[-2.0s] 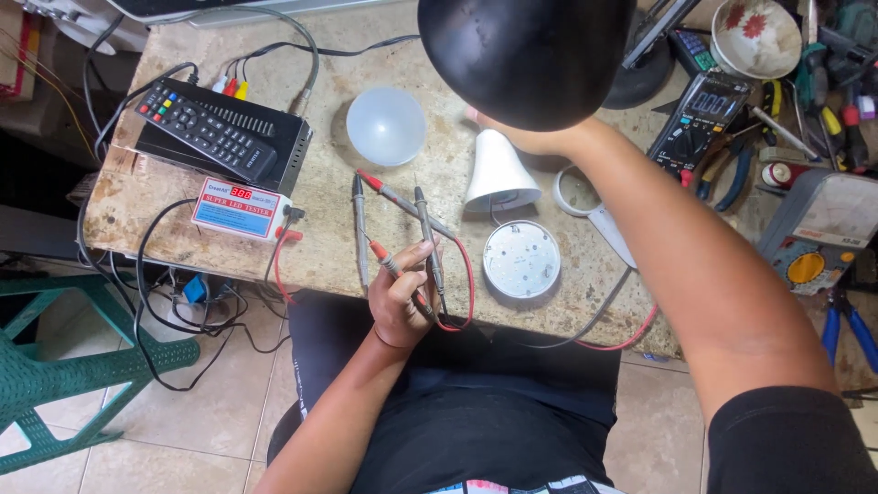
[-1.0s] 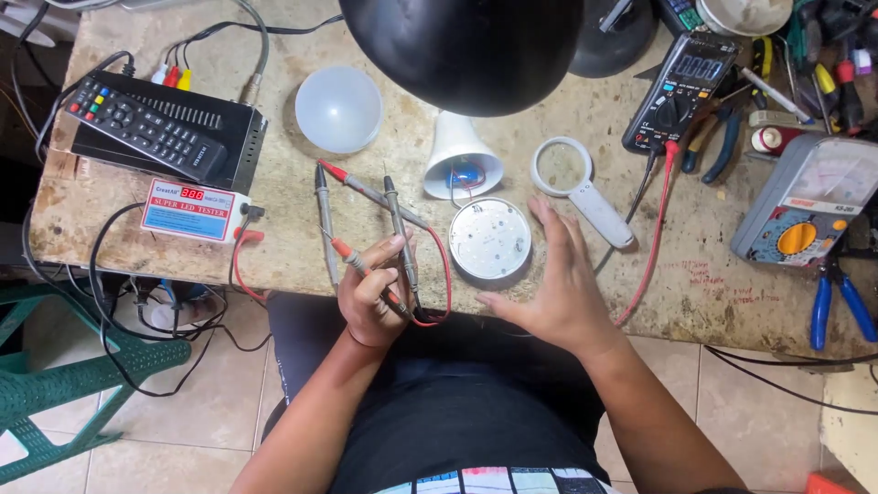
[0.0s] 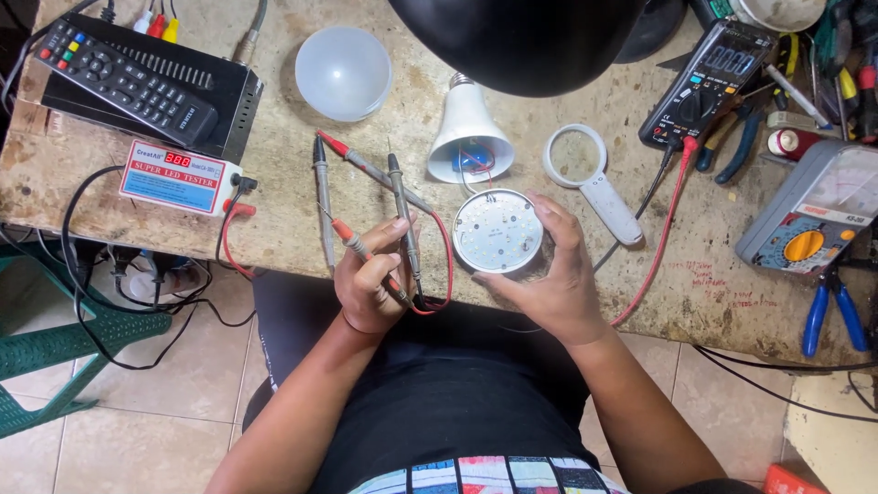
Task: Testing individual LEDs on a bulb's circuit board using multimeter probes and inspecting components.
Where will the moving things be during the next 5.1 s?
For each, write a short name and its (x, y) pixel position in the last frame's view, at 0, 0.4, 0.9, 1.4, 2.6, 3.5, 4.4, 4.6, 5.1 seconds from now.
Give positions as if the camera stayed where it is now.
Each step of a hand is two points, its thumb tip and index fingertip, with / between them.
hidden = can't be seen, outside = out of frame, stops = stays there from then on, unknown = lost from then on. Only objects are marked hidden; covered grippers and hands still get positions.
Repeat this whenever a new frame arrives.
red-tipped test probe: (369, 257) (367, 259) (369, 261) (369, 262) (362, 262) (407, 259) (444, 201) stops
black-tipped test probe: (403, 214) (403, 214) (405, 215) (406, 212) (407, 215) (576, 303) (555, 324) stops
left hand: (418, 231)/(398, 258) (413, 232)/(394, 259) (415, 234)/(394, 261) (413, 237)/(394, 259) (420, 239)/(394, 263) (440, 262)/(458, 230) (466, 216)/(469, 213) (469, 218)/(473, 218) (470, 216)/(472, 221)
right hand: (481, 271)/(542, 205) (481, 274)/(552, 197) (481, 273)/(550, 188) (479, 270)/(542, 194) (478, 268)/(533, 192) (555, 286)/(554, 271) (516, 292)/(521, 285) (515, 291)/(521, 284) (512, 289)/(515, 280)

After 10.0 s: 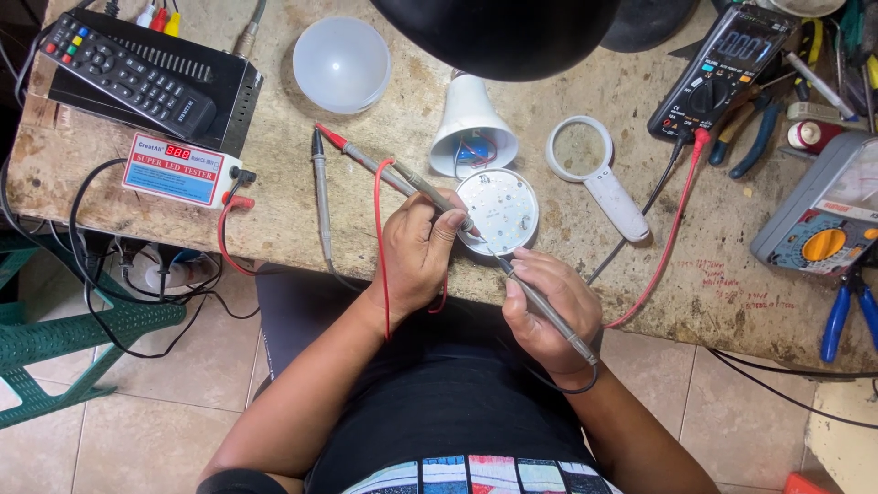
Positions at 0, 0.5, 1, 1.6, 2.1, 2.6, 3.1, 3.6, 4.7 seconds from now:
red-tipped test probe: (431, 193) (430, 191) (446, 203) (450, 206) (449, 205) (450, 205) (429, 204) stops
black-tipped test probe: (549, 310) (550, 312) (581, 291) (579, 290) (579, 290) (578, 289) (557, 307) stops
left hand: (456, 211)/(459, 214) (456, 204)/(462, 210) (474, 213)/(475, 213) (482, 215)/(482, 213) (483, 215)/(481, 213) (483, 213)/(482, 215) (453, 211)/(459, 214) stops
right hand: (507, 277)/(512, 270) (506, 275)/(512, 270) (545, 265)/(546, 261) (544, 263)/(545, 259) (543, 260)/(544, 257) (543, 259)/(543, 258) (518, 276)/(524, 271) stops

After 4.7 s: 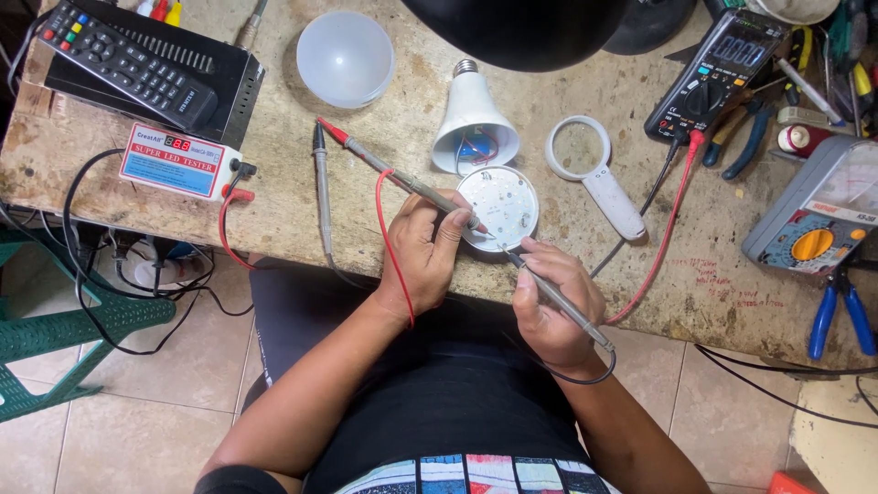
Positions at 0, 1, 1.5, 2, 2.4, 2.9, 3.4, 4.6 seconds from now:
red-tipped test probe: (438, 200) (440, 200) (435, 198) (435, 198) (428, 199) (424, 245) (425, 211) (463, 183)
black-tipped test probe: (561, 299) (561, 299) (557, 297) (556, 296) (565, 288) (586, 252) (578, 278) (584, 281)
left hand: (460, 209)/(463, 212) (465, 208)/(466, 215) (458, 208)/(461, 211) (456, 205)/(459, 212) (451, 210)/(457, 212) (456, 246)/(453, 234) (448, 217)/(454, 219) (493, 194)/(486, 201)
right hand: (523, 271)/(526, 267) (523, 270)/(526, 265) (518, 269)/(523, 260) (515, 267)/(521, 260) (528, 261)/(529, 255) (539, 239)/(539, 233) (547, 256)/(549, 244) (544, 255)/(546, 251)

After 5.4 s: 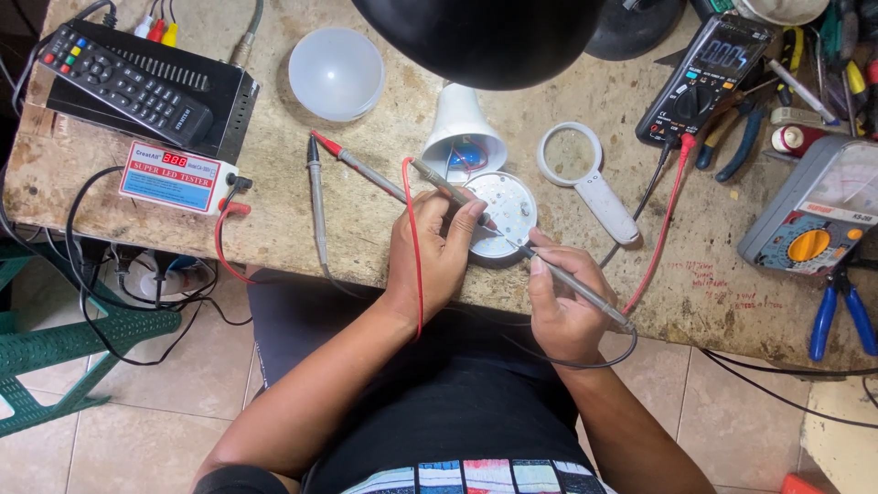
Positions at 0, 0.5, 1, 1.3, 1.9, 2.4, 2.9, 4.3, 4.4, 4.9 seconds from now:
red-tipped test probe: (453, 192) (465, 293) (428, 295) (408, 312) (416, 311) (418, 309) (421, 310) (420, 209) (423, 203) (427, 200)
black-tipped test probe: (576, 285) (601, 229) (589, 230) (566, 225) (549, 215) (549, 213) (548, 214) (527, 322) stops
left hand: (481, 203)/(476, 214) (495, 280)/(492, 263) (456, 286)/(453, 267) (437, 302)/(431, 283) (444, 301)/(439, 283) (445, 298)/(440, 281) (446, 296)/(443, 279) (449, 220)/(444, 223) stops
right hand: (535, 260)/(538, 256) (555, 225)/(553, 223) (542, 220)/(539, 210) (515, 229)/(514, 225) (503, 226)/(502, 218) (503, 226)/(502, 221) (503, 228)/(501, 223) (486, 291)/(494, 285) stops

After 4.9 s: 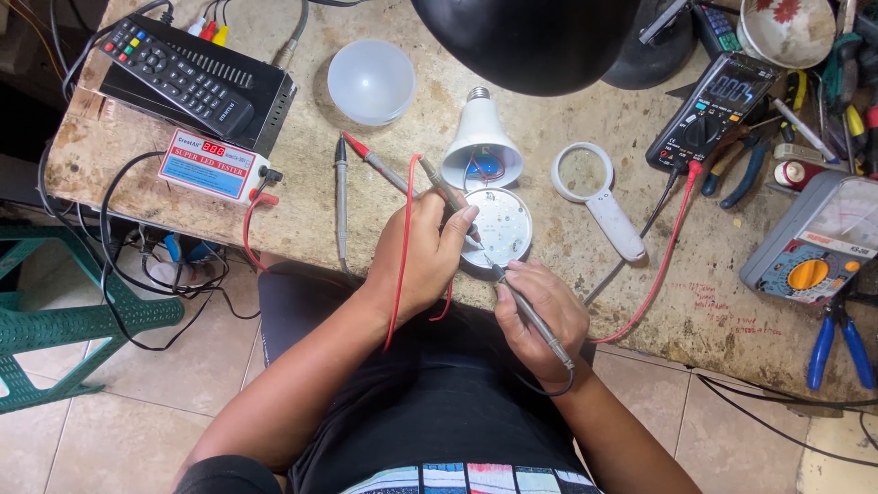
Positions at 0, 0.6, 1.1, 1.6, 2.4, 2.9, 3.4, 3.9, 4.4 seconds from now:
black-tipped test probe: (534, 317) (533, 315) (532, 316) (558, 308) stops
right hand: (498, 286)/(504, 280) (497, 286)/(503, 278) (498, 285)/(504, 279) (523, 280)/(526, 276) (519, 278)/(524, 274) (529, 275)/(531, 273) stops

